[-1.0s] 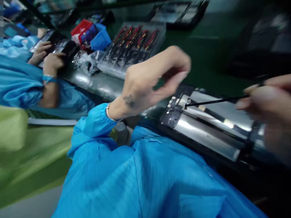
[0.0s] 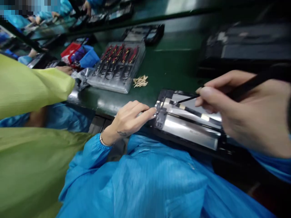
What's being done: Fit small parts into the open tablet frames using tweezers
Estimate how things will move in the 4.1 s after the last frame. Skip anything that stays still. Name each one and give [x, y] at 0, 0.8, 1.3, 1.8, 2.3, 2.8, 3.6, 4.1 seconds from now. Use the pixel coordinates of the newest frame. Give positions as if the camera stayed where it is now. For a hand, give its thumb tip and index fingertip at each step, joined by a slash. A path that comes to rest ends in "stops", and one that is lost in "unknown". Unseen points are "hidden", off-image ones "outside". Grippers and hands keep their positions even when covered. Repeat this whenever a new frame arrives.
black tweezers: [252, 84] [257, 82] [259, 106] [255, 104] [250, 101] [258, 100] [242, 105] [237, 105]
thin black flex cable: [186, 100] [209, 72] [215, 101] [213, 101] [212, 103] [215, 103] stops
left hand: [154, 116]/[156, 110] [214, 66]/[211, 73] [189, 90]/[191, 91] [192, 101]/[195, 100] [195, 102]/[194, 104] [193, 103]/[195, 103] [192, 100]/[202, 101] [197, 101]/[211, 101]
right hand: [202, 88]/[205, 95] [214, 77]/[211, 85] [230, 103]/[231, 111] unknown

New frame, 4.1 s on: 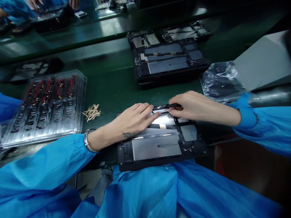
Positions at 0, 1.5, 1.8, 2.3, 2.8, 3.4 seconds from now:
black tweezers: [176, 107] hidden [261, 120] [241, 121] hidden [175, 157]
open tablet frame: [160, 136] [263, 33] [223, 81] [192, 109] [188, 17] [159, 142]
left hand: [149, 116]/[159, 111] [161, 83]/[150, 90] [168, 90]/[144, 104] [155, 88]/[143, 107] [152, 95]/[139, 91] [112, 129]/[116, 122]

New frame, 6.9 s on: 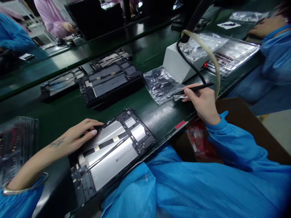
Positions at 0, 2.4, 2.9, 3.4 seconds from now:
black tweezers: [193, 89] hidden [104, 112] [105, 114]
open tablet frame: [111, 154] [120, 155] stops
left hand: [96, 129]/[103, 126] [130, 112]/[131, 111] [101, 135]/[108, 129] [102, 135]/[109, 130]

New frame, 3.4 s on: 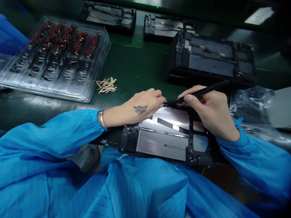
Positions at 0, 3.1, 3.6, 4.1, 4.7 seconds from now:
black tweezers: [200, 93] hidden [189, 88] [186, 91] [177, 90]
thin black flex cable: hidden [76, 32] [164, 84] [165, 97] [158, 89]
beige backing strip: hidden hidden [164, 83] [163, 84] [110, 79]
left hand: [161, 105]/[163, 105] [75, 12]/[83, 16] [174, 135]/[171, 131] [164, 99]/[157, 96] [103, 70]/[109, 73]

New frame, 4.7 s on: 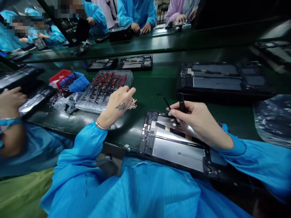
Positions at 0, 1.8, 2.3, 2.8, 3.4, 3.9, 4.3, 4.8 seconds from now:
black tweezers: [182, 104] [209, 105] hidden hidden [202, 104] [216, 120] [217, 126] [214, 124]
thin black flex cable: [167, 104] hidden hidden hidden [176, 106] [184, 116] [190, 124] [189, 123]
left hand: [130, 95]/[133, 96] [190, 108]/[183, 106] [125, 147]/[127, 146] [137, 149]/[139, 145] [181, 103]/[175, 105] [169, 115]/[168, 114] [172, 120]/[172, 119] [176, 126]/[176, 124]
right hand: [168, 111]/[168, 111] [180, 109]/[182, 113] unknown

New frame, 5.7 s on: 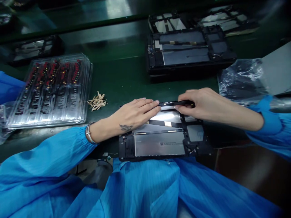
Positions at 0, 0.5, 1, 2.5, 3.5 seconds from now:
black tweezers: [184, 104] [183, 104] [233, 173] outside hidden
open tablet frame: [164, 132] [164, 132] [160, 130] [264, 70] [159, 113]
black foam pad: hidden hidden hidden [143, 156] [158, 153]
left hand: [149, 114]/[160, 108] [151, 114]/[159, 108] [162, 103]/[170, 100] [194, 56]/[155, 92] [152, 82]/[147, 73]
right hand: [176, 107]/[180, 109] [176, 107]/[180, 109] [219, 158]/[174, 151] [265, 94]/[248, 78] unknown

